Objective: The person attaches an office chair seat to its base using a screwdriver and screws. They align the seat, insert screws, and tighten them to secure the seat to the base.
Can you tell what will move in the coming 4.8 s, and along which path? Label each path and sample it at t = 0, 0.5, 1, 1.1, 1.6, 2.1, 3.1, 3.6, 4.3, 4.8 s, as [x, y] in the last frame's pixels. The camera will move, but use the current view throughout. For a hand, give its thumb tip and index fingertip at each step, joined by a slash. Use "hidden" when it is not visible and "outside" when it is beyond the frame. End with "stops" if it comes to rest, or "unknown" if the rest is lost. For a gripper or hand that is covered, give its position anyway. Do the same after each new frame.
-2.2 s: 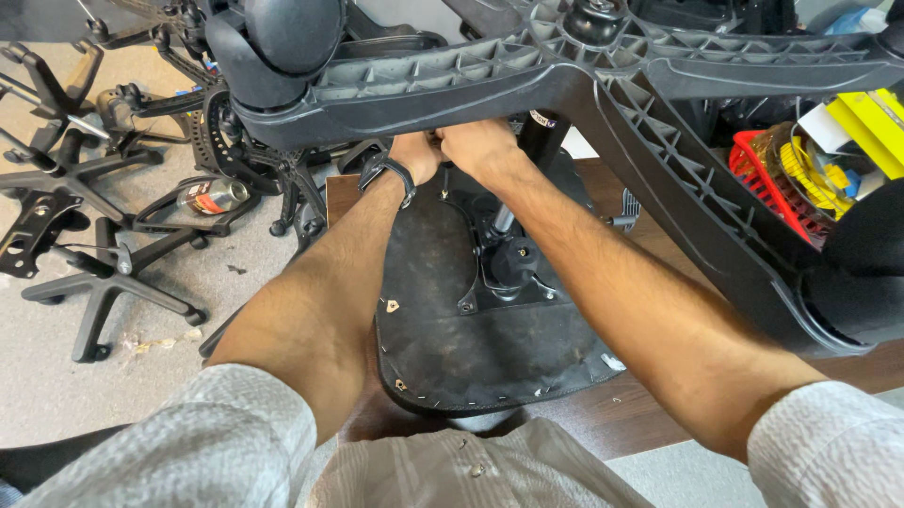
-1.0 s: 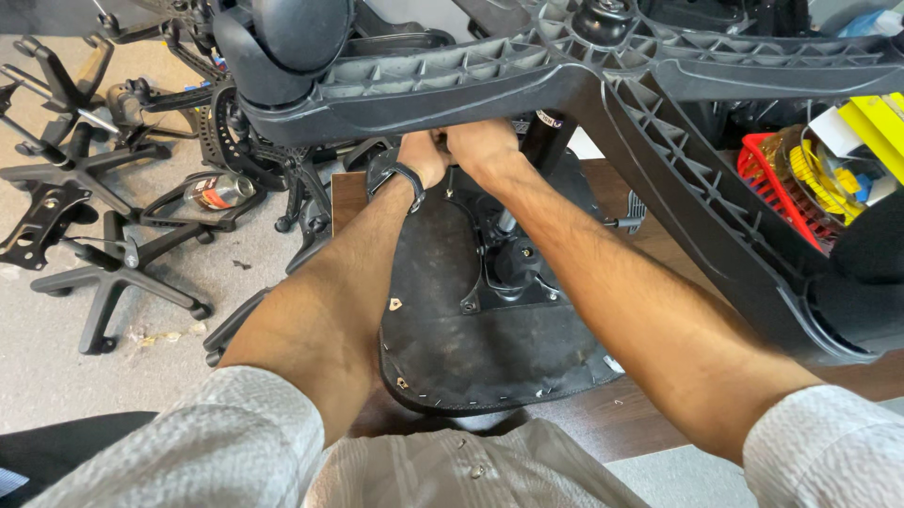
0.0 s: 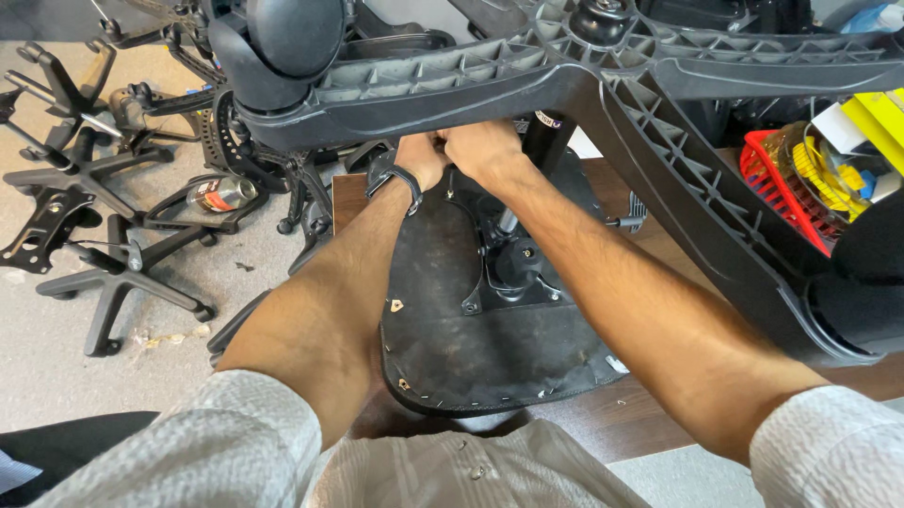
left hand: [455, 153]/[454, 140] [451, 152]/[448, 136] [453, 151]/[447, 135] [451, 148]/[446, 137] [454, 149]/[455, 139] [455, 149]/[460, 136] [456, 148]/[456, 121] [452, 140]/[454, 119] [458, 143]/[454, 118] [455, 147]/[453, 127]

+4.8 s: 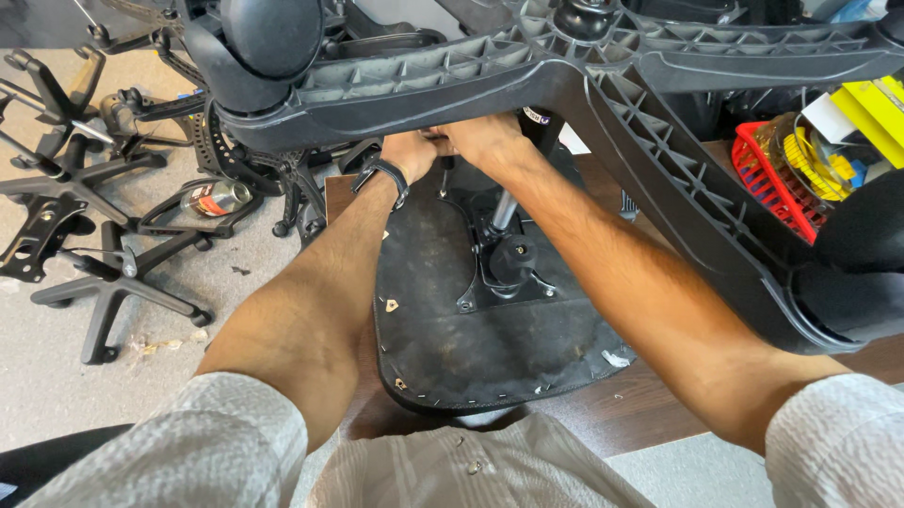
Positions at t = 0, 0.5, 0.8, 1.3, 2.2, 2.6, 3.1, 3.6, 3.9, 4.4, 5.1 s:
right hand: [437, 122]/[448, 117] [442, 119]/[450, 113] [443, 120]/[452, 115] [434, 123]/[445, 115] [441, 119]/[451, 117] [436, 125]/[448, 119] [439, 125]/[448, 113] [439, 130]/[450, 122] [440, 128]/[449, 118] [438, 138]/[447, 118] [437, 141]/[446, 127]

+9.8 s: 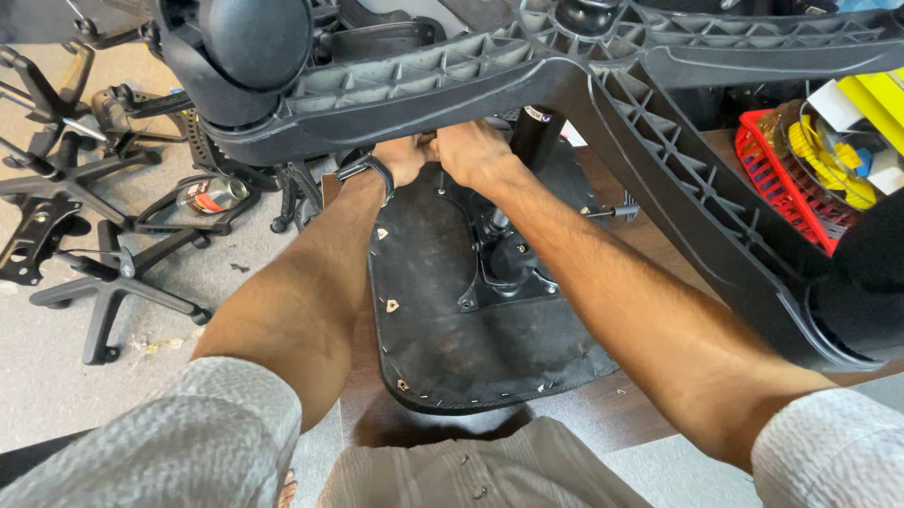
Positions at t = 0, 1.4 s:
left hand: [442, 146]/[447, 123] [434, 175]/[444, 148]
right hand: [438, 145]/[442, 130] [443, 187]/[454, 160]

